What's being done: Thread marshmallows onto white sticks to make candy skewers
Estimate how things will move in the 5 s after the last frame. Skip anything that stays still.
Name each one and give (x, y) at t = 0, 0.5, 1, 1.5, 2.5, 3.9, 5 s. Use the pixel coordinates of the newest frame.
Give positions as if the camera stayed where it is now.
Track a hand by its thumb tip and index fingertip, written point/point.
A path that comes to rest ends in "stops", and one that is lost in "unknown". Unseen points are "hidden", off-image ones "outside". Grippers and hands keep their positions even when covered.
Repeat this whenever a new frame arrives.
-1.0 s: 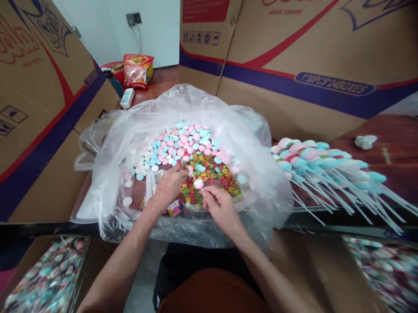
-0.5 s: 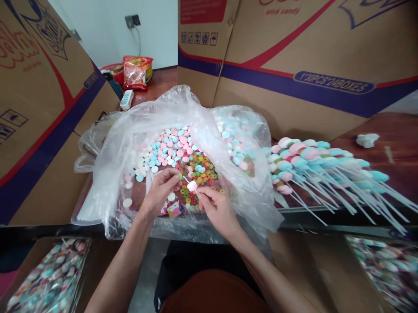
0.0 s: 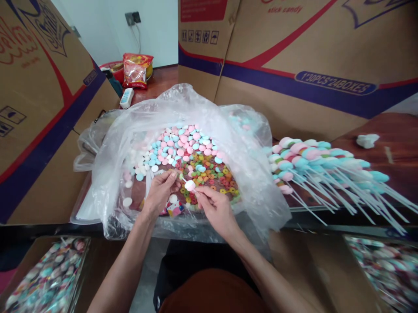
white stick with pink marshmallow: (190, 185) (187, 187) (211, 179) (214, 181) (211, 183) (187, 189) (199, 191)
green candy ring: (180, 176) (184, 183) (209, 175) (212, 176) (209, 177) hidden hidden
blue marshmallow: hidden hidden (200, 168) (198, 168) (183, 181) (183, 182) (192, 184)
left hand: (181, 173)/(182, 173) (186, 179)/(184, 181) (196, 169)/(198, 168) (196, 170)/(200, 168) (182, 182)/(183, 182) (180, 185)/(187, 176) (181, 174)/(182, 174)
right hand: (197, 193)/(191, 195) (194, 193)/(191, 201) (212, 184)/(212, 196) (216, 186)/(215, 197) (214, 187)/(214, 200) (190, 194)/(189, 203) (204, 195)/(202, 204)

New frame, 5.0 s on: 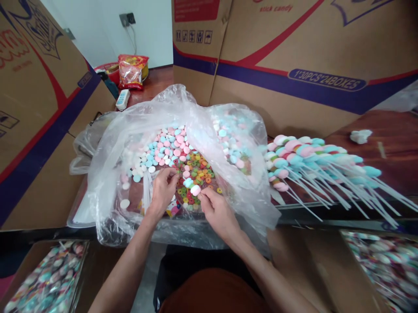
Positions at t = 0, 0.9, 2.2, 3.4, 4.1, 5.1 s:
white stick with pink marshmallow: (195, 190) (192, 190) (188, 188) (201, 182) stops
blue marshmallow: (189, 183) (185, 183) (184, 184) (194, 175) stops
left hand: (177, 174)/(179, 175) (179, 176)/(178, 171) (183, 179)/(181, 181) (162, 172)/(167, 171) (166, 162)/(168, 159) (176, 159)/(181, 153)
right hand: (200, 194)/(199, 203) (198, 194)/(197, 204) (191, 191)/(191, 204) (206, 191)/(203, 195) stops

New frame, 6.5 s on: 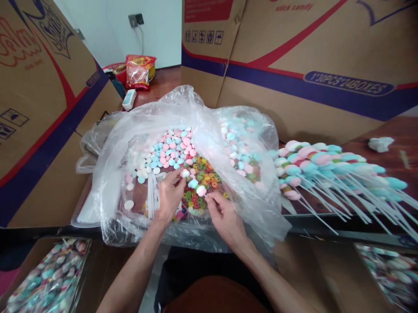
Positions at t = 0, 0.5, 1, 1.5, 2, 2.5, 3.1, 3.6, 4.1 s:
white stick with pink marshmallow: (201, 190) (199, 191) (194, 190) (207, 200) hidden hidden hidden hidden hidden
blue marshmallow: (193, 183) (194, 184) (192, 184) (198, 192) hidden hidden hidden hidden hidden
white marshmallow: (185, 173) (191, 177) (190, 178) (188, 184) (258, 164) (331, 143) stops
clear printed packet of sticks: (155, 191) (155, 191) (155, 191) (155, 191) (170, 201) (168, 202) (153, 193) (153, 189) (165, 208)
left hand: (184, 178)/(186, 170) (184, 180)/(193, 172) (189, 182)/(189, 176) (180, 181)/(178, 170) (160, 186)/(162, 184) (157, 182)/(160, 191) (130, 186)/(134, 181) (136, 183)/(139, 179) (144, 182)/(144, 177)
right hand: (208, 198)/(205, 203) (204, 199)/(200, 203) (201, 199)/(195, 203) (223, 211)/(215, 217) unknown

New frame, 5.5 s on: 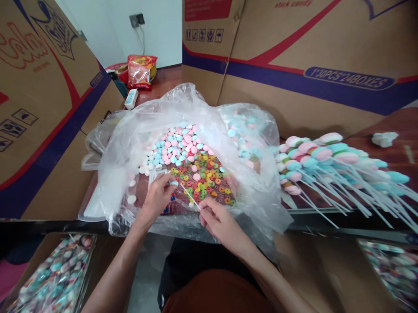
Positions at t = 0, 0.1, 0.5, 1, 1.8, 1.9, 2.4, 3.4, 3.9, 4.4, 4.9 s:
white stick: (191, 198) (191, 198) (189, 197) (188, 198) (187, 196) (186, 197) (209, 190) (196, 192) (197, 192) (194, 195) (214, 183)
blue and white marshmallow: (174, 183) (173, 183) (173, 182) (176, 182) (180, 184) (181, 185) (207, 189) (195, 190) (196, 191) (191, 191) (213, 181)
orange candy ring: hidden hidden hidden hidden hidden hidden hidden (184, 179) (181, 181) (187, 186) (211, 176)
left hand: (173, 185)/(175, 182) (173, 184)/(175, 182) (172, 185)/(174, 178) (177, 185)/(178, 178) (177, 188)/(181, 180) (178, 189)/(181, 181) (185, 181)/(191, 175) (186, 178)/(186, 177) (183, 179)/(183, 177) (187, 182)/(187, 184) (196, 172)/(201, 174)
right hand: (200, 211)/(202, 215) (200, 209)/(202, 215) (197, 208)/(199, 216) (195, 207)/(192, 213) (189, 199)/(180, 202) (188, 198)/(181, 203) (209, 193)/(211, 204) (201, 196)/(199, 206) (202, 198)/(197, 204) (197, 197)/(197, 209) (212, 188)/(215, 201)

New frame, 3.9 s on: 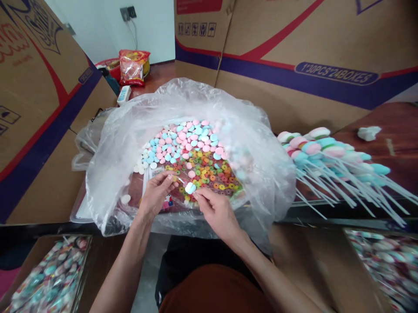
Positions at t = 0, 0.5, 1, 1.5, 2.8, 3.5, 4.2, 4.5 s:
white stick: (191, 190) (188, 192) (208, 179) (209, 182) (205, 184) (198, 188) (191, 191) (191, 191)
blue and white marshmallow: (190, 188) (186, 188) (207, 178) (208, 180) (205, 182) (197, 186) (190, 189) (189, 189)
orange candy ring: (175, 178) (182, 183) (205, 173) (205, 176) (202, 178) (193, 181) (186, 185) (185, 185)
pink marshmallow: hidden hidden (186, 156) (186, 156) (182, 174) (177, 176) (175, 175) (178, 178)
left hand: (177, 177)/(177, 175) (181, 180)/(181, 181) (190, 170)/(196, 171) (187, 168)/(193, 162) (182, 172)/(186, 173) (181, 176)/(180, 173) (178, 177)/(176, 172) (180, 180)/(180, 175)
right hand: (197, 195)/(192, 201) (192, 194)/(192, 206) (207, 184)/(209, 198) (209, 187)/(210, 199) (207, 189)/(208, 200) (202, 193)/(200, 201) (196, 195)/(194, 204) (195, 195)/(196, 205)

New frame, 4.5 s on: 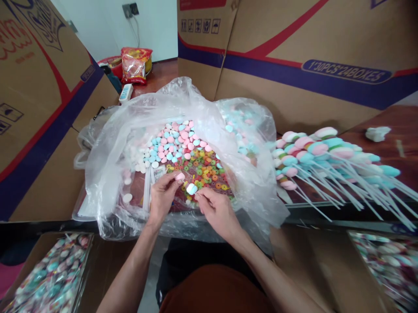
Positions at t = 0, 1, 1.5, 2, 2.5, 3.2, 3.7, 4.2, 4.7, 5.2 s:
white stick: (193, 190) (208, 180) (211, 182) (206, 181) (200, 188) (196, 193) (207, 185) (208, 185) (210, 183) (211, 183)
blue and white marshmallow: (191, 189) (207, 177) (209, 180) (205, 180) (198, 186) (195, 192) (206, 183) (206, 184) (209, 181) (210, 182)
pink marshmallow: (180, 177) (202, 169) (204, 171) (199, 171) (189, 181) (189, 188) (200, 177) (201, 176) (204, 174) (204, 174)
red candy ring: hidden hidden hidden (188, 166) (184, 178) (185, 185) (197, 174) (197, 173) (201, 170) (201, 169)
small blue marshmallow: hidden hidden hidden hidden hidden hidden hidden (188, 156) (186, 163) (183, 171)
left hand: (182, 180)/(182, 174) (184, 171)/(191, 165) (186, 169)/(191, 167) (190, 168)/(192, 166) (186, 179)/(186, 174) (190, 185)/(189, 186) (177, 156)/(182, 154) (182, 161)/(189, 152) (190, 170)/(191, 176) (181, 169)/(186, 169)
right hand: (197, 195)/(198, 205) (208, 184)/(209, 197) (212, 187)/(212, 197) (211, 189)/(204, 189) (207, 193)/(204, 200) (200, 196)/(200, 207) (210, 189)/(210, 198) (210, 188)/(209, 196) stops

